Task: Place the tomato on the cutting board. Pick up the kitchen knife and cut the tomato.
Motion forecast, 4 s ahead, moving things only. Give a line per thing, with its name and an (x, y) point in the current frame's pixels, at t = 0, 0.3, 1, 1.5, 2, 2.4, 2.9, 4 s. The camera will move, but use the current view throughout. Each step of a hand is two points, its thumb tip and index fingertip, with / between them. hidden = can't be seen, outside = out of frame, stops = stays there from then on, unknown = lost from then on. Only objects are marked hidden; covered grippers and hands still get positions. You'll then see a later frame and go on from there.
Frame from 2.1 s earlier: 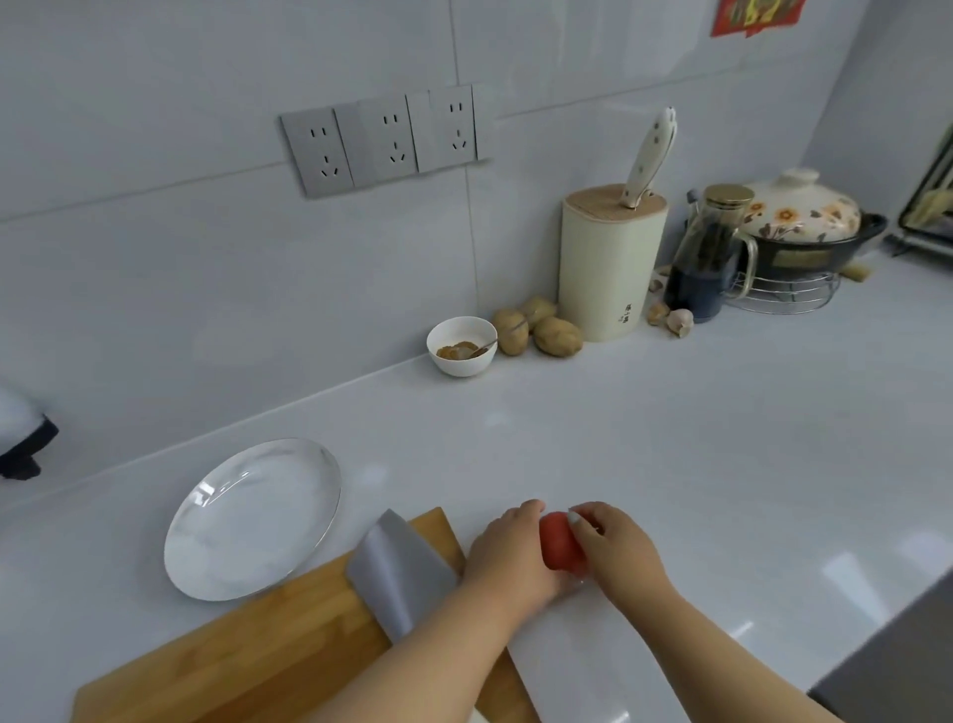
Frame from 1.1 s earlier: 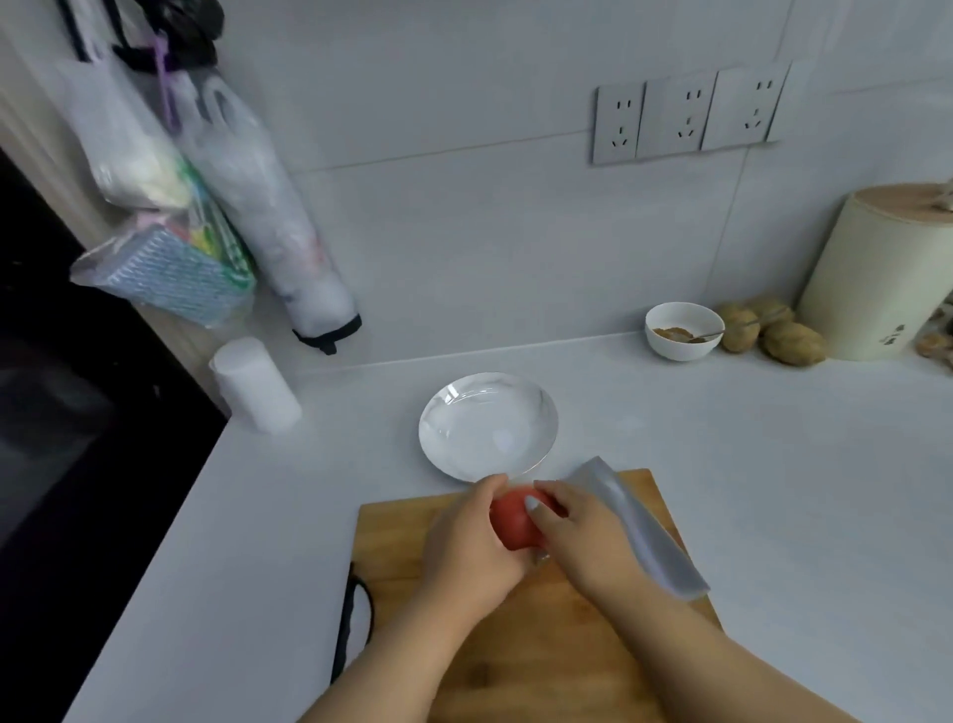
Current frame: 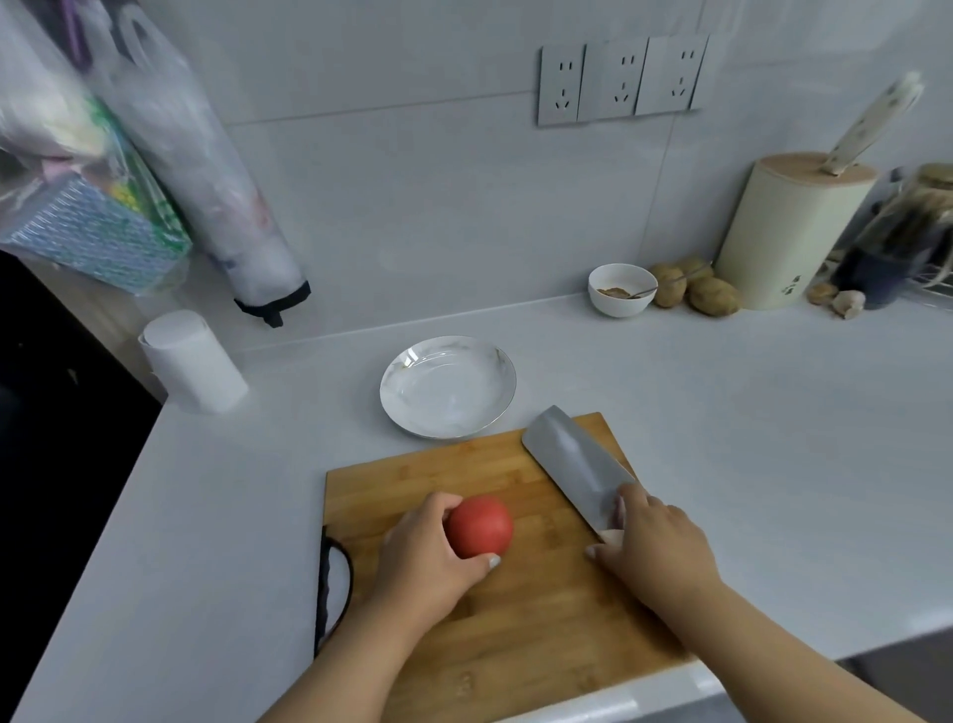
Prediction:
kitchen cleaver with white handle: (599, 490) (595, 490) (550, 516) (541, 530) (506, 510) (516, 523) (514, 530) (525, 532)
left hand: (504, 559)/(469, 504) (501, 565)/(467, 504) (503, 546)/(487, 507) (497, 530)/(487, 499) stops
right hand: (583, 538)/(616, 504) (607, 541)/(619, 508) (559, 494)/(596, 553) (545, 503)/(593, 557) (504, 480)/(550, 528) (515, 494)/(558, 545) (507, 501)/(549, 547) (518, 494)/(564, 551)

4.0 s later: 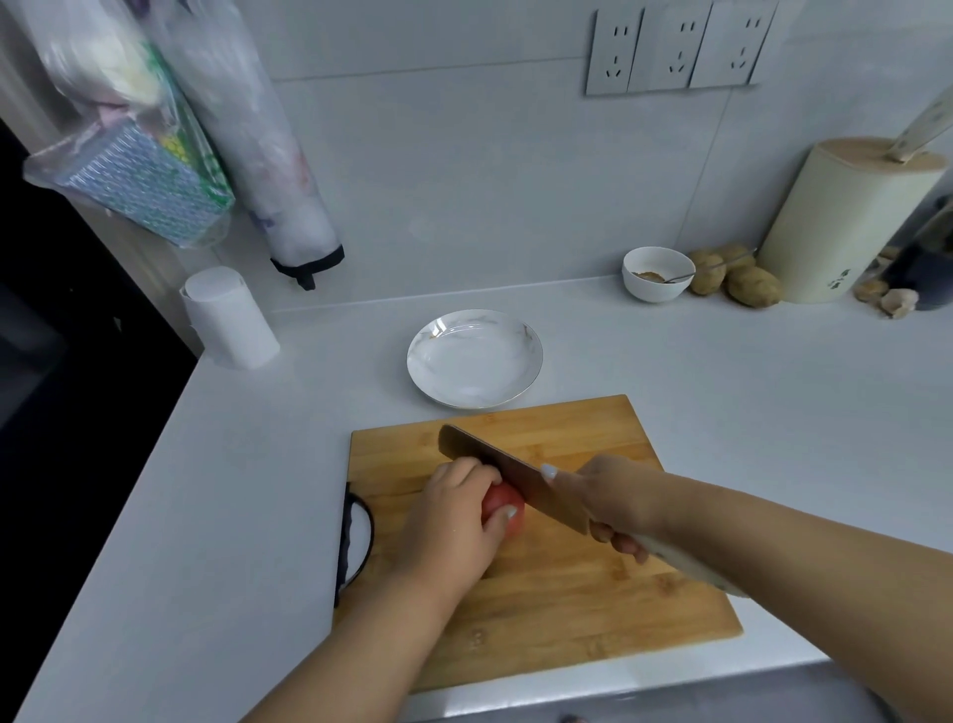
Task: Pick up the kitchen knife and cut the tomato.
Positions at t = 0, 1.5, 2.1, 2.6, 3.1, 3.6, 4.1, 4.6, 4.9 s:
kitchen cleaver with white handle: (548, 498) (519, 481) (547, 514) (543, 491) (549, 493) (559, 513) (520, 501) (562, 500) (563, 503)
right hand: (541, 464)/(583, 522) (512, 447)/(552, 505) (539, 483)/(580, 542) (545, 464)/(575, 521) (550, 461)/(588, 529) (553, 480)/(595, 542) (512, 474)/(558, 524) (565, 475)/(616, 536) (567, 477)/(616, 542)

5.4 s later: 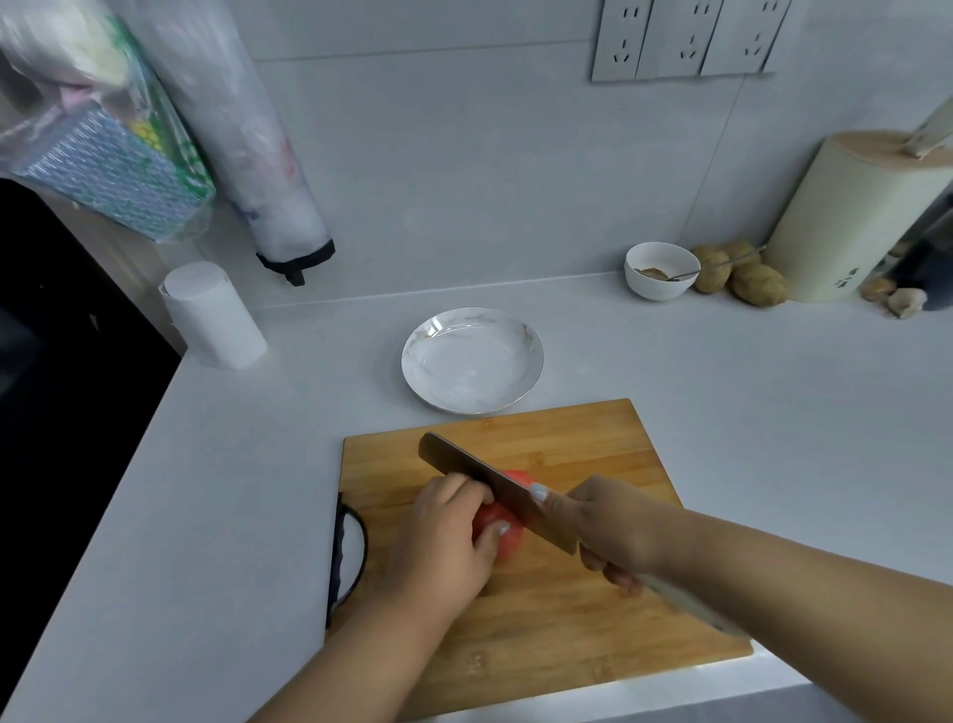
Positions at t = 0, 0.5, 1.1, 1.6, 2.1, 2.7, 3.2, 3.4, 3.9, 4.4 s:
kitchen cleaver with white handle: (533, 514) (533, 526) (539, 520) (565, 517) (523, 499) (514, 512) (535, 528) (542, 531) (565, 523) (537, 513)
right hand: (528, 483)/(570, 543) (523, 499)/(567, 555) (535, 494)/(573, 552) (572, 496)/(620, 565) (519, 473)/(567, 529) (509, 490)/(556, 549) (531, 507)/(574, 570) (538, 516)/(574, 581) (569, 501)/(621, 569) (536, 486)/(578, 561)

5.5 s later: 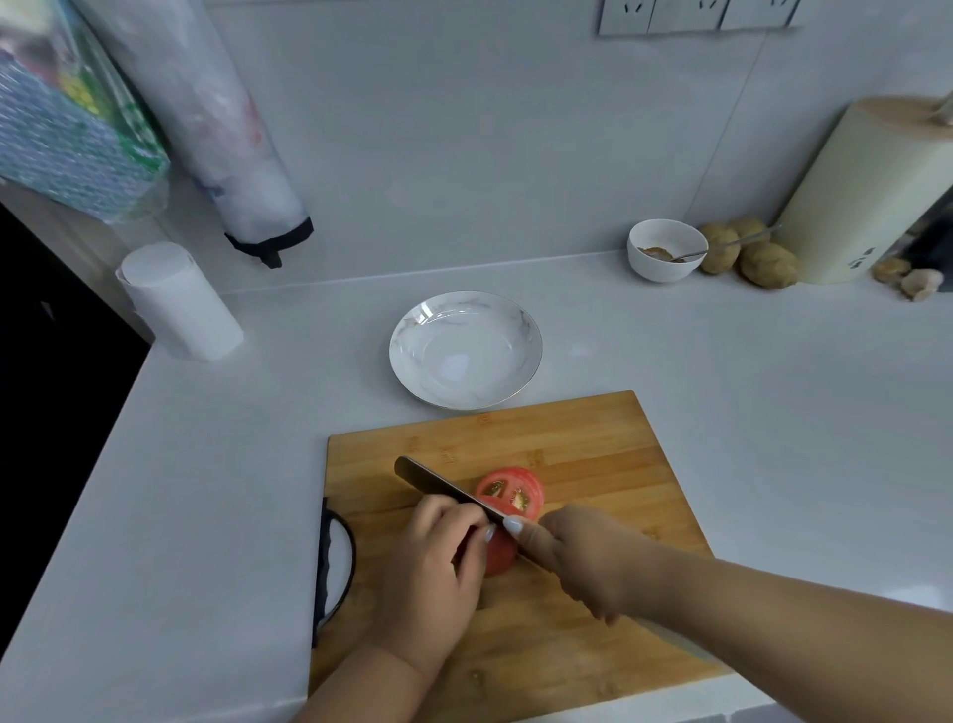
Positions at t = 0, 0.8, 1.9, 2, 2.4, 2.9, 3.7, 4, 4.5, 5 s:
kitchen cleaver with white handle: (505, 528) (513, 535) (552, 543) (533, 534) (566, 554) (496, 526) (527, 543) (547, 557) (580, 560) (567, 563)
right hand: (504, 507)/(543, 570) (507, 514)/(539, 565) (554, 531)/(597, 584) (531, 515)/(575, 570) (571, 540)/(600, 595) (498, 515)/(529, 553) (526, 525)/(556, 571) (548, 539)/(579, 585) (596, 551)/(621, 595) (576, 545)/(614, 600)

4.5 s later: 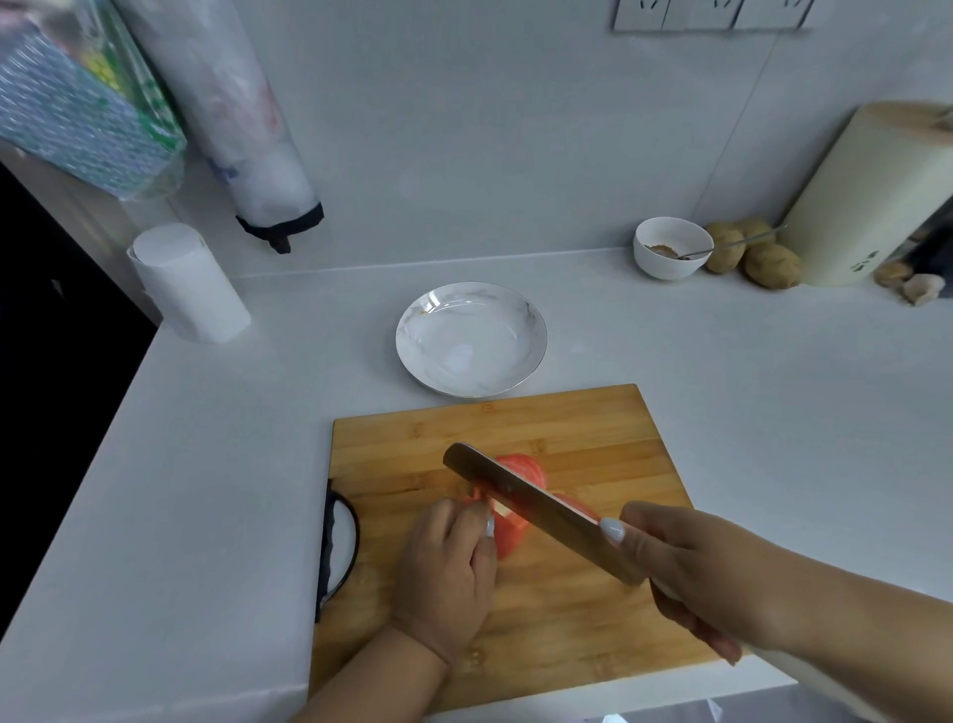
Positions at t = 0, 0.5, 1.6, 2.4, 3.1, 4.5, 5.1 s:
kitchen cleaver with white handle: (584, 538) (571, 542) (556, 536) (514, 523) (545, 537) (503, 524) (491, 521)
left hand: (488, 523)/(492, 515) (490, 523)/(496, 509) (490, 521)/(494, 510) (493, 520)/(495, 509) (488, 530)/(492, 520) (488, 528)/(495, 521) (496, 548)/(502, 529)
right hand: (601, 527)/(622, 575) (580, 524)/(616, 579) (560, 515)/(592, 565) (509, 511)/(545, 556) (548, 516)/(576, 566) (501, 503)/(525, 546) (486, 513)/(520, 549)

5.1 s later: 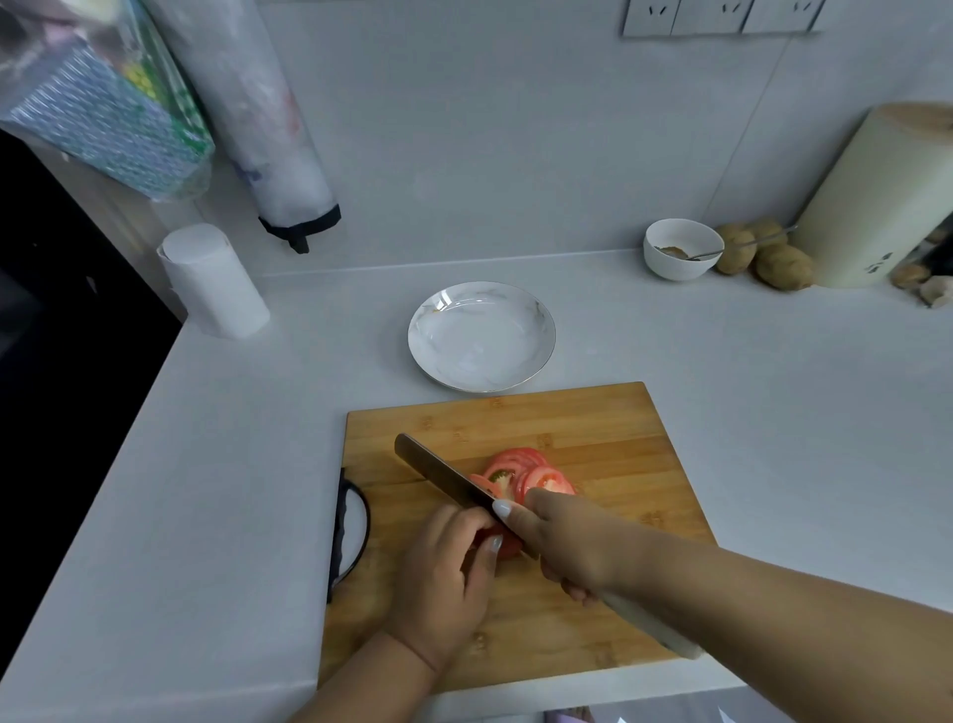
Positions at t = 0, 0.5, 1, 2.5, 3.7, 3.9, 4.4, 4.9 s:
kitchen cleaver with white handle: (496, 508) (528, 531) (548, 531) (552, 553) (538, 533) (551, 557) (511, 530) (531, 553)
left hand: (500, 534)/(507, 516) (488, 526)/(491, 512) (488, 517)/(499, 513) (485, 522)/(494, 519) (478, 528)/(487, 523) (481, 531)/(489, 526) stops
right hand: (491, 499)/(524, 537) (530, 508)/(552, 551) (552, 505)/(572, 552) (555, 527)/(567, 561) (541, 505)/(561, 553) (554, 535)/(571, 576) (512, 503)/(529, 546) (530, 527)/(548, 568)

